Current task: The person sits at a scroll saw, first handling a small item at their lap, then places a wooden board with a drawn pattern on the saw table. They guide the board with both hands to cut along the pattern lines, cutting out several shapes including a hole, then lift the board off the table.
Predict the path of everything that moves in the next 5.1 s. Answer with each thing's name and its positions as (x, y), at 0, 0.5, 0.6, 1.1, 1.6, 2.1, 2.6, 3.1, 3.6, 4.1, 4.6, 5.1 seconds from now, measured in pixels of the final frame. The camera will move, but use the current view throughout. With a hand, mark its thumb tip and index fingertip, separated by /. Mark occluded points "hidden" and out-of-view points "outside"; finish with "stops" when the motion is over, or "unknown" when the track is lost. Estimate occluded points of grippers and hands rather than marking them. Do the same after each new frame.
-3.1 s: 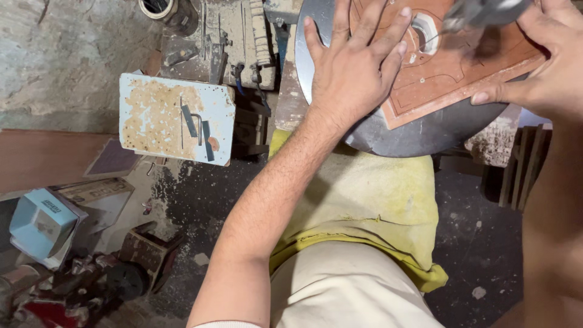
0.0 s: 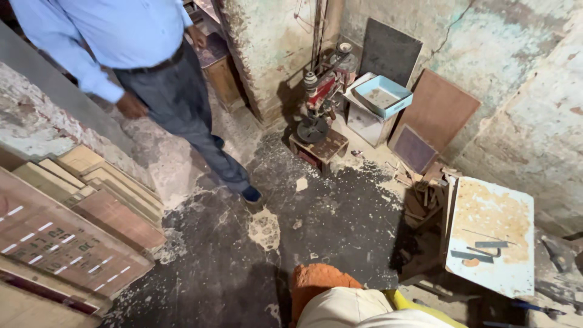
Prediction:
small wooden cut-out piece: hidden hidden hidden hidden hidden outside (440, 275) (454, 260) (465, 258) (476, 261) stops

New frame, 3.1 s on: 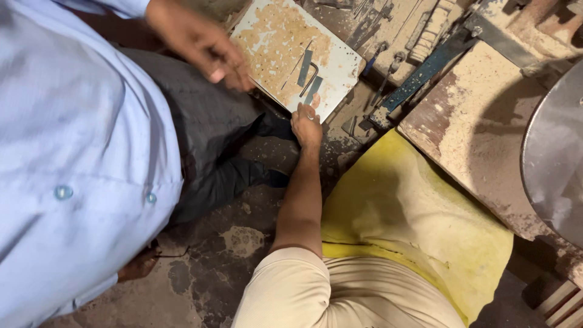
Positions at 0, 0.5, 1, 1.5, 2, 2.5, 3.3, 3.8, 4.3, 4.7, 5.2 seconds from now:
wooden board with drawn pattern: outside outside outside outside outside outside outside outside outside (556, 154) (581, 155)
left hand: (319, 107)/(296, 89) (310, 105)/(296, 83) (488, 115)/(503, 84) (545, 169)/outside outside outside (568, 139)/outside (557, 159)/(559, 111) (527, 184)/(530, 146) (485, 109)/(500, 82) (511, 106)/(527, 80)
right hand: (566, 201)/(563, 201) (554, 202)/(560, 199) outside outside outside outside outside outside (530, 244)/(553, 224) outside outside

